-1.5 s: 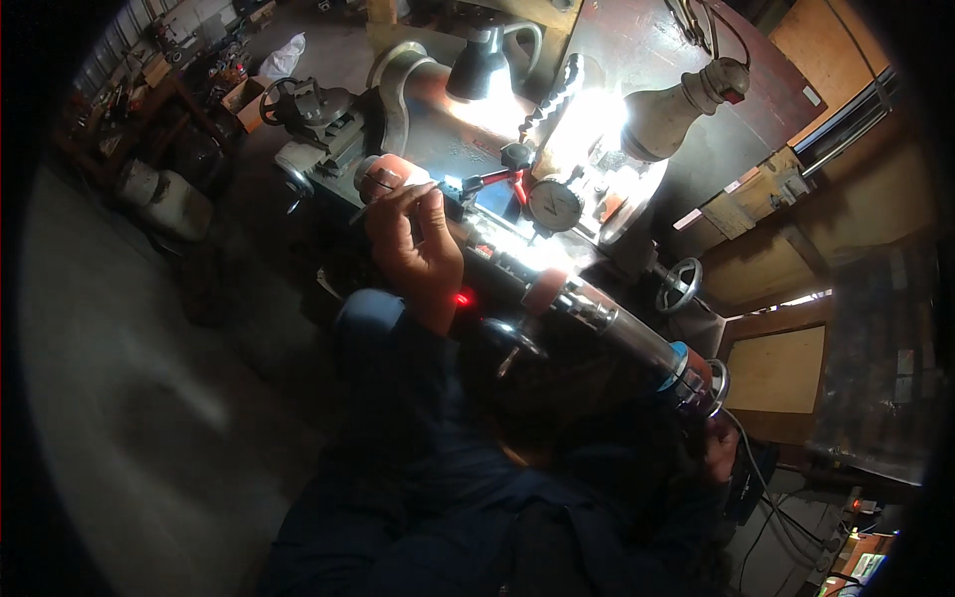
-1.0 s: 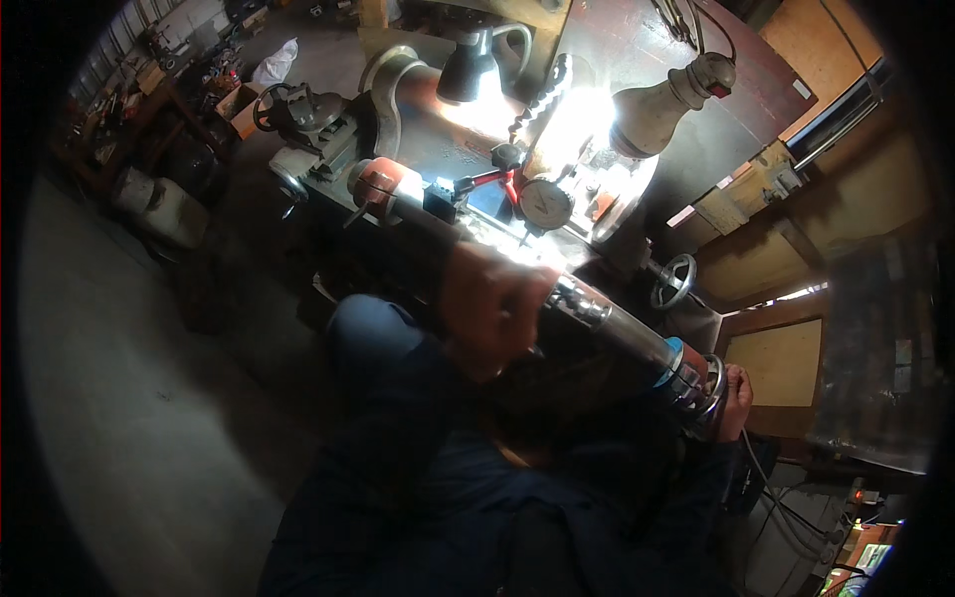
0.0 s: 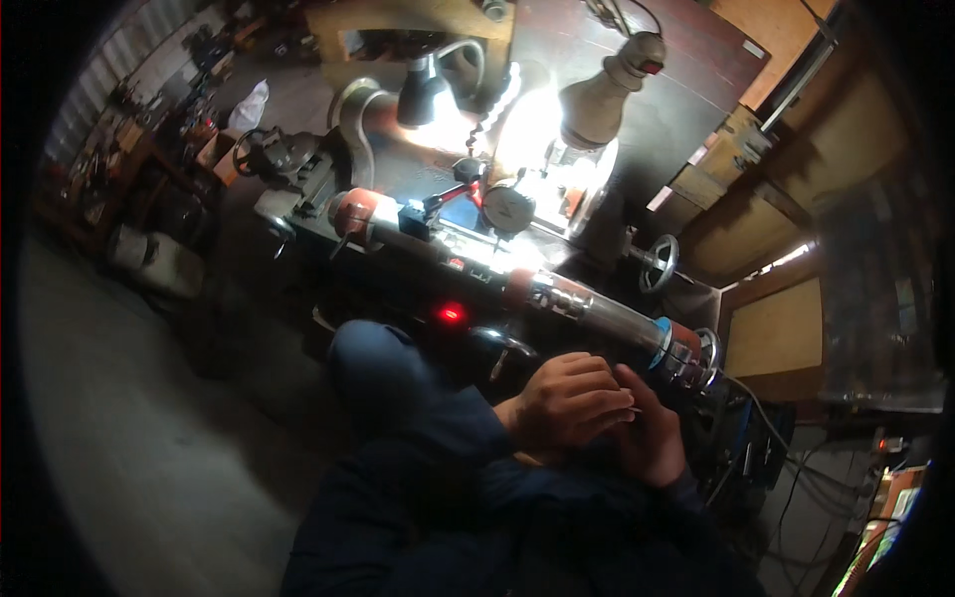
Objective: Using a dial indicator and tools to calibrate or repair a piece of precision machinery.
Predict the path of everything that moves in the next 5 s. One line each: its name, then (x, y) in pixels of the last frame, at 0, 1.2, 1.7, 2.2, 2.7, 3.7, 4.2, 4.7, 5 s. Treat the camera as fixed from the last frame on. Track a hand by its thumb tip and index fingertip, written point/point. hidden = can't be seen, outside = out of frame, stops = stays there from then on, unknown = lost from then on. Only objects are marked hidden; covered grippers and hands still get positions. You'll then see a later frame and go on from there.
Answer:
thin metal hex key: (631, 409) (564, 253) (561, 257) (564, 252) (582, 251) (567, 255) (561, 260) (565, 263) hidden
left hand: (627, 415)/(628, 401) (487, 275)/(485, 268) (486, 277)/(481, 277) (484, 275)/(483, 276) (482, 264)/(488, 280) (474, 272)/(473, 274) (485, 282)/(484, 265) (484, 288)/(482, 283) (482, 280)/(486, 267)
right hand: (627, 409)/(633, 367) (578, 216)/(576, 192) (581, 193)/(558, 206) (577, 186)/(563, 207) (641, 214)/(623, 200) (592, 223)/(584, 207) (577, 227)/(567, 199) (573, 223)/(551, 228) (563, 207)/(554, 233)

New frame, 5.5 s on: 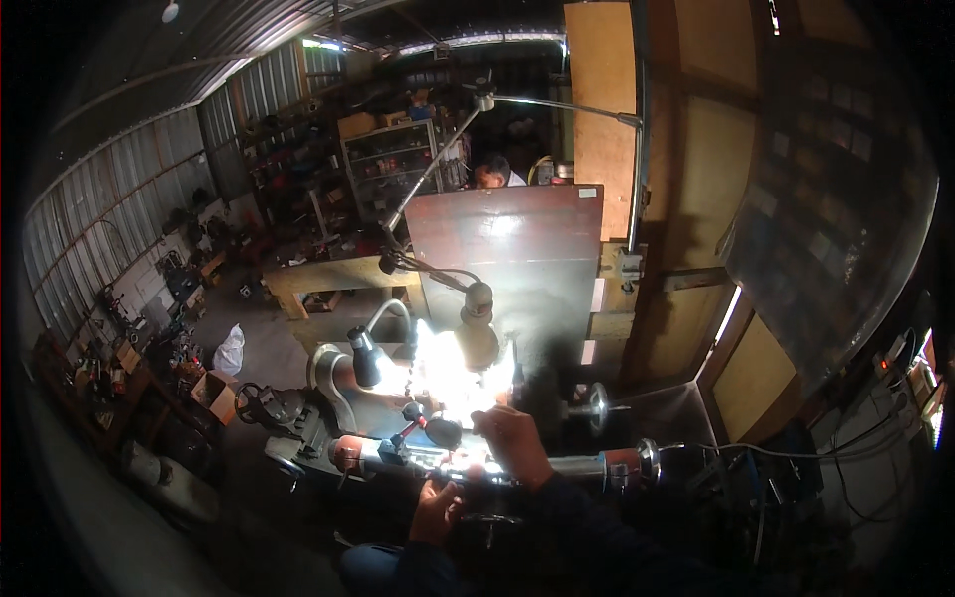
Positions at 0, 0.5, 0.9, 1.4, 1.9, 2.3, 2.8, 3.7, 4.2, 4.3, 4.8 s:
chrome spindle handwheel: (649, 463) (649, 463) (649, 463) (662, 461) (667, 456) (668, 455) (670, 457) hidden hidden hidden hidden
left hand: (455, 485)/(451, 469) (453, 483)/(450, 465) (452, 483)/(460, 468) (452, 468)/(459, 481) (444, 472)/(450, 474) (441, 471)/(442, 471) (452, 474)/(450, 472) (458, 476)/(459, 469) (458, 473)/(459, 478) (456, 469)/(458, 479) (422, 471)/(447, 486)
right hand: (477, 423)/(479, 426) (475, 414)/(487, 426) (524, 443)/(522, 437) (674, 439)/(672, 430) (657, 475)/(657, 473) (675, 483)/(675, 482) (688, 439)/(685, 447) (509, 442)/(507, 441) (507, 444)/(506, 442) (512, 445)/(509, 441) (522, 433)/(523, 432)

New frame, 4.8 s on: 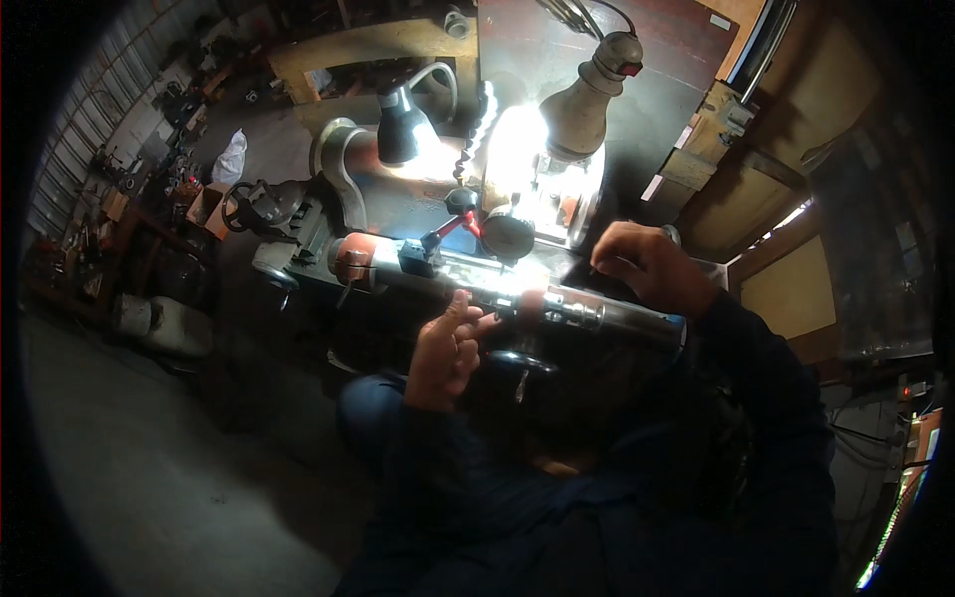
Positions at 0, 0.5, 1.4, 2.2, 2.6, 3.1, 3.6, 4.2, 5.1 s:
left hand: (454, 291)/(479, 312) (491, 303)/(490, 295) (493, 299)/(491, 304) (492, 304)/(492, 286) (496, 300)/(495, 302) (481, 296)/(488, 322) (606, 356)/(606, 354) (622, 411)/(621, 404) (596, 410)/(592, 402)
right hand: (604, 264)/(605, 262) (571, 289)/(576, 286) (571, 288)/(572, 285) (568, 287)/(568, 285) (692, 297)/(695, 285) (745, 353)/(738, 360) (748, 332)/(740, 333) (711, 350)/(708, 347) (749, 322)/(736, 329)

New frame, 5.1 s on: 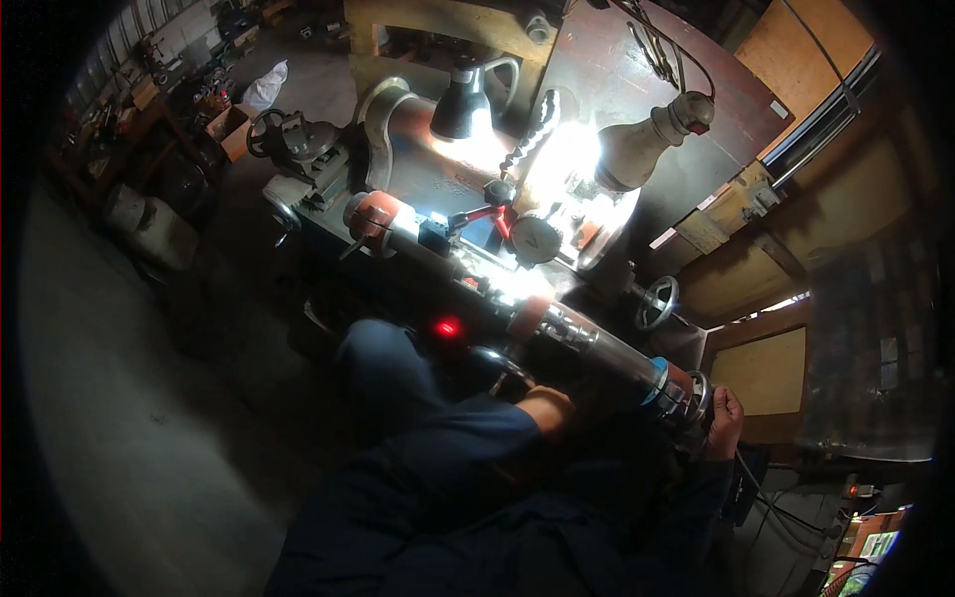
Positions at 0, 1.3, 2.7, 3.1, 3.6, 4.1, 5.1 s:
right hand: (722, 386)/(708, 389) (737, 353)/(742, 340) (573, 307)/(572, 306) (569, 305)/(569, 305) (671, 349)/(677, 338) (683, 430)/(690, 425) (700, 387)/(689, 385)

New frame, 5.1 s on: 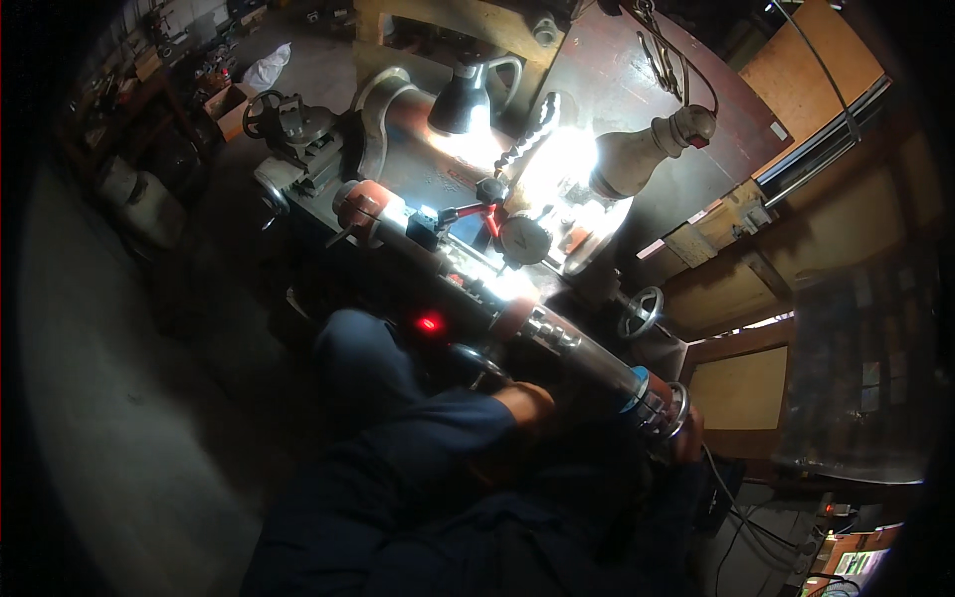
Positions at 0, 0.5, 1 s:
right hand: (680, 399)/(669, 395) (684, 437)/(677, 432) (689, 390)/(676, 392)

